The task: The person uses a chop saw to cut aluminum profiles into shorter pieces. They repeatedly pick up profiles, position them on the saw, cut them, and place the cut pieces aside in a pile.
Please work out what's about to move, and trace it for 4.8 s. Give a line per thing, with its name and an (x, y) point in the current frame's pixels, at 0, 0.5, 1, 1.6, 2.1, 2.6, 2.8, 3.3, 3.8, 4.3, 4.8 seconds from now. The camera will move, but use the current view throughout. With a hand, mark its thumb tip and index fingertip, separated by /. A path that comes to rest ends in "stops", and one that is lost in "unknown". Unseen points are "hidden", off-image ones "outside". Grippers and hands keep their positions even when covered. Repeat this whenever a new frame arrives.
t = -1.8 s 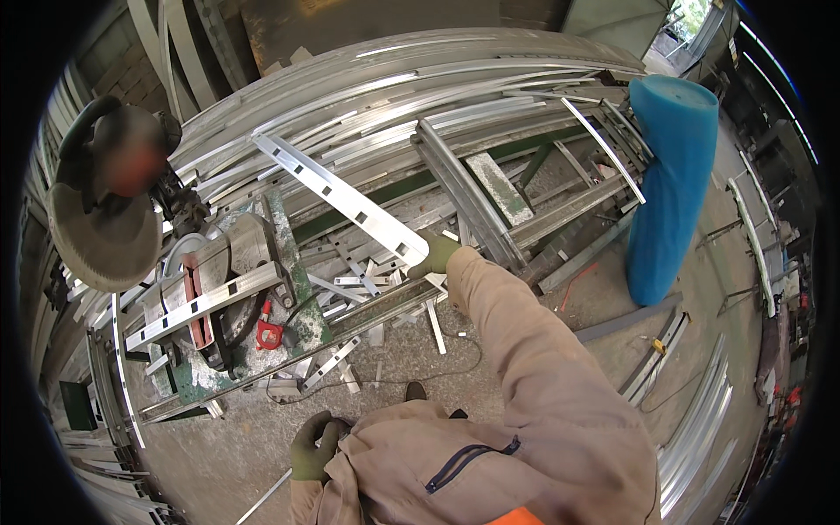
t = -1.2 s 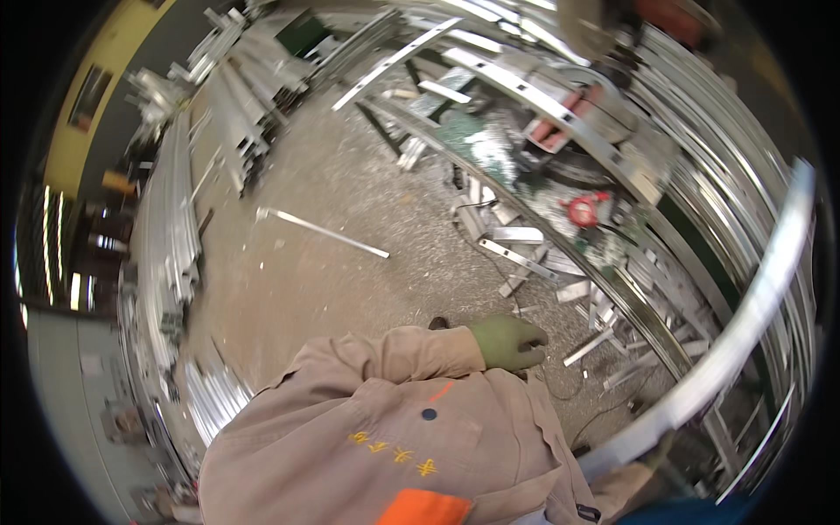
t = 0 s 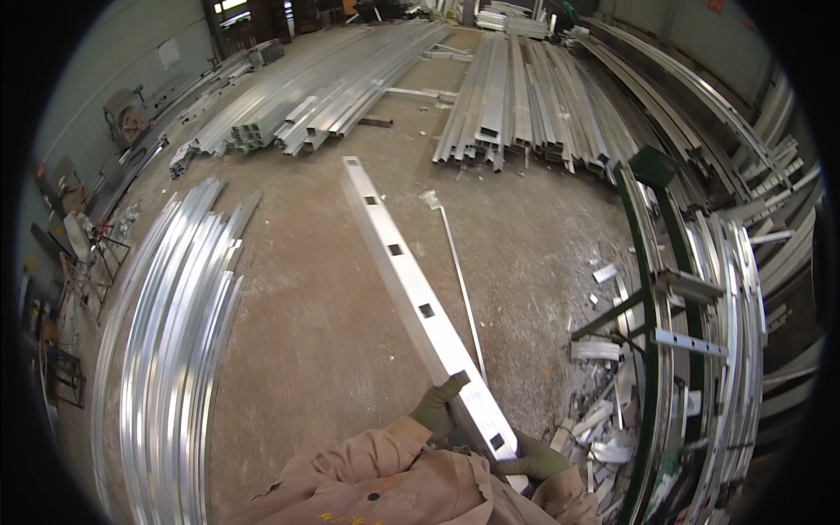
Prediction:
aluminum profile with square holes: (428, 315) (323, 193) (272, 111) (287, 74) (347, 92) (371, 69) (381, 59) (396, 51) (404, 40) (415, 32) (432, 28)
left hand: (461, 375)/(473, 374) (352, 206)/(367, 206) (273, 108)/(270, 112) (306, 95)/(298, 93) (352, 97)/(347, 103) (374, 71)/(368, 78) (385, 60)/(379, 65) (401, 50)/(395, 55) (409, 39)/(405, 43) (422, 31)/(418, 35) (434, 27)/(431, 30)
right hand: (492, 467)/(492, 429) (425, 224)/(406, 219) (365, 108)/(371, 99) (416, 141)/(430, 150) (421, 85)/(430, 93) (429, 92)/(433, 99) (438, 80)/(442, 86) (457, 53)/(459, 57) (447, 48)/(449, 52) (456, 47)/(458, 50) (472, 35)/(474, 38)

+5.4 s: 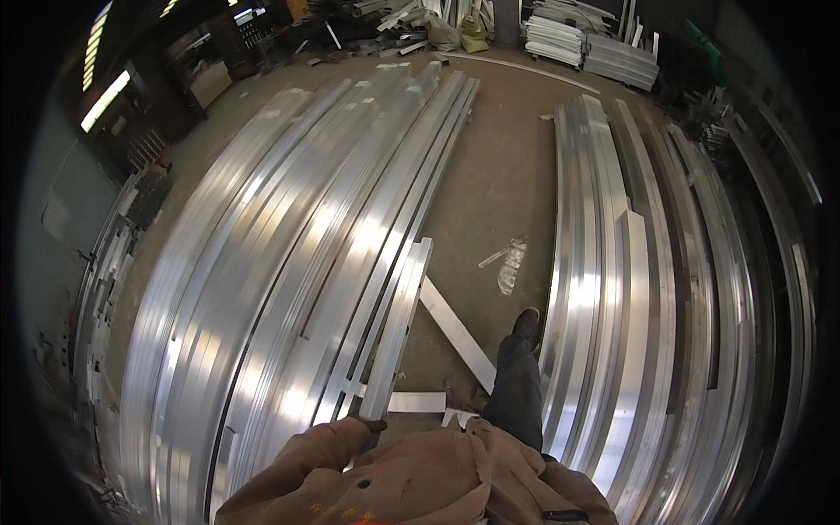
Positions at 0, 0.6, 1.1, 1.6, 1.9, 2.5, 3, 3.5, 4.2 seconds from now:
aluminum profile with square holes: (381, 383) (426, 263) (451, 181) (451, 111) (470, 96) (460, 63) (454, 47) (419, 35) (405, 12)
left hand: (407, 420)/(396, 413) (489, 236)/(472, 249) (488, 150)/(476, 162) (481, 88)/(471, 96) (494, 70)/(486, 79) (475, 44)/(471, 51) (469, 31)/(466, 37) (432, 18)/(428, 23) (400, 0)/(395, 5)
right hand: (526, 436)/(526, 442) (595, 210)/(599, 218) (581, 180)/(583, 184) (558, 126)/(560, 132) (558, 95)/(563, 101) (524, 50)/(527, 55) (502, 36)/(507, 39) (439, 15)/(438, 20) (399, 7)/(398, 9)

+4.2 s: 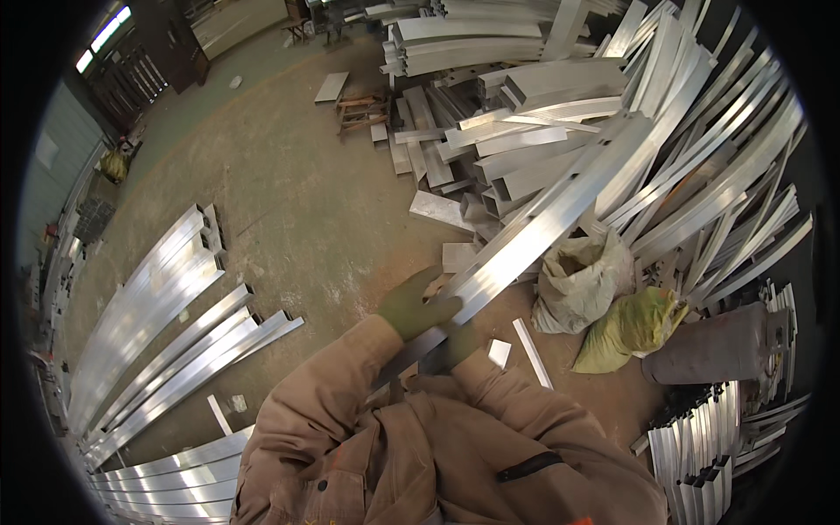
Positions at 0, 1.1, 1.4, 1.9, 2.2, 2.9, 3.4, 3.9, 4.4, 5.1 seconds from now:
aluminum profile with square holes: (492, 269) (511, 132) (509, 89) (518, 81) (395, 62) stops
aluminum profile with square holes: hidden hidden hidden hidden hidden (442, 79) (442, 79) (442, 79) (442, 79) (386, 123)
left hand: (456, 308)/(434, 274) (390, 148)/(393, 146) (475, 75)/(470, 80) (412, 147)/(408, 157) (392, 196)/(390, 202) (389, 184)/(391, 188) (387, 182)/(390, 185) (382, 181)/(384, 186) (383, 185)/(385, 191) (322, 143)/(327, 150)
right hand: (434, 311)/(434, 299) (497, 94)/(499, 102) (497, 59)/(505, 69) (511, 58)/(525, 74) (478, 55)/(483, 59) (456, 64)/(458, 71) (458, 70)/(455, 73) (468, 73)/(463, 75) (451, 74)/(449, 81) (325, 160)/(325, 167)

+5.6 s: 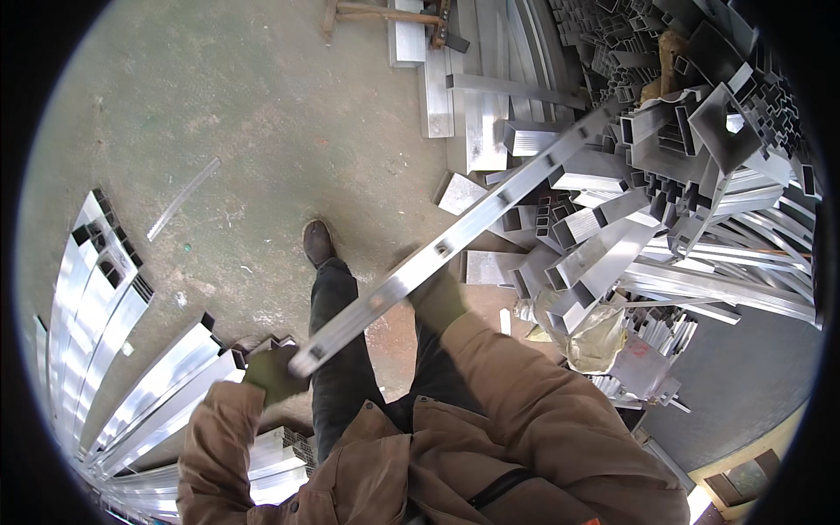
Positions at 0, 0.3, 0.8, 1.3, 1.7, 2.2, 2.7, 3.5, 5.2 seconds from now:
aluminum profile with square holes: (646, 123) (646, 123) (646, 123) (646, 123) (646, 123) (646, 123) (646, 123) (646, 123) (516, 230)
aluminum profile with square holes: (453, 241) (397, 244) (365, 231) (379, 228) (387, 259) (384, 249) (371, 242) (363, 221) (284, 361)
left hand: (309, 380)/(300, 360) (279, 434)/(273, 420) (264, 445)/(248, 431) (333, 369)/(313, 359) (378, 353)/(362, 348) (378, 344)/(364, 341) (364, 342)/(350, 339) (359, 325)/(344, 320) (355, 449)/(329, 437)
right hand: (447, 247)/(406, 247) (434, 190)/(413, 196) (343, 245)/(336, 250) (374, 234)/(366, 236) (616, 122)/(586, 117) (642, 86)/(631, 82) (643, 150)/(624, 138) (638, 187)/(620, 177) (519, 159)/(496, 155)

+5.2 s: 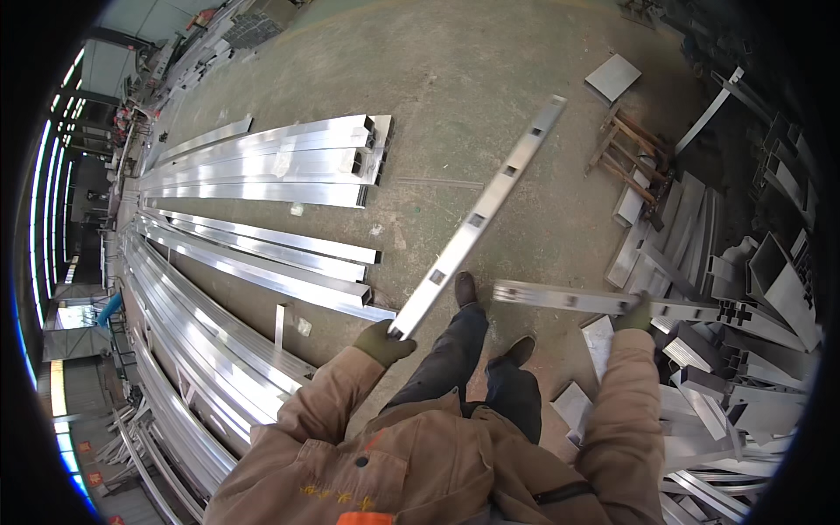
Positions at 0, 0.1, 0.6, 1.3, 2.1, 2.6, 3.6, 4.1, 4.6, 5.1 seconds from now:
aluminum profile with square holes: (617, 304) (544, 299) (300, 151) outside outside outside (198, 15) (178, 27) (166, 34) (162, 48)
aluminum profile with square holes: (453, 256) (400, 248) (272, 193) (208, 13) outside outside (201, 23) (188, 41) (175, 48) (171, 56)
left hand: (415, 341)/(403, 328) (374, 337)/(363, 328) (259, 282)/(256, 287) (231, 31)/(243, 40) outside outside (214, 11)/(217, 11) (192, 32)/(199, 32) (181, 35)/(186, 41) (175, 44)/(180, 49)
right hand: (642, 285)/(631, 281) (539, 295)/(556, 284) (333, 253)/(342, 248) (294, 54)/(320, 48) outside outside outside (228, 8)/(231, 9) (209, 19)/(212, 20) (189, 40)/(193, 39)

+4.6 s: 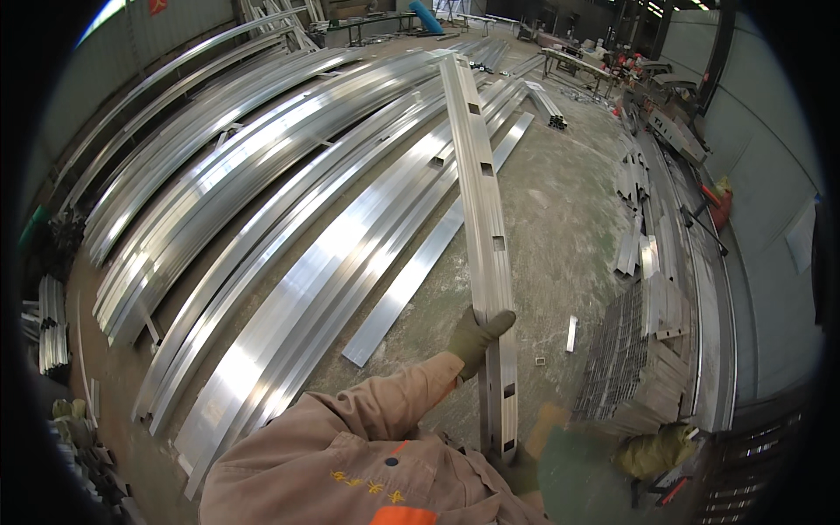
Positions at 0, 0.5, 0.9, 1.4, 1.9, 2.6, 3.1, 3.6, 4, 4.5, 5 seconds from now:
aluminum profile with square holes: (499, 256) (556, 190) (564, 135) (568, 122) (580, 104) (578, 88) (582, 81) (585, 77) stops
aluminum profile with square holes: (479, 260) (545, 190) (557, 136) (562, 122) (572, 104) (574, 87) (580, 81) (583, 78) (586, 76) stops
left hand: (509, 311)/(495, 308) (571, 216)/(556, 227) (550, 105)/(568, 125) (566, 103)/(571, 116) (575, 86)/(578, 97) (580, 75)/(579, 81) (587, 70)/(583, 74) (592, 68)/(589, 69) stops
right hand: (490, 450)/(502, 440) (554, 282)/(563, 284) (583, 225)/(588, 228) (581, 177)/(584, 187) (592, 146)/(590, 154) (590, 117)/(593, 122) (602, 107)/(606, 107) (603, 100)/(606, 99) (604, 97)/(606, 96) stops

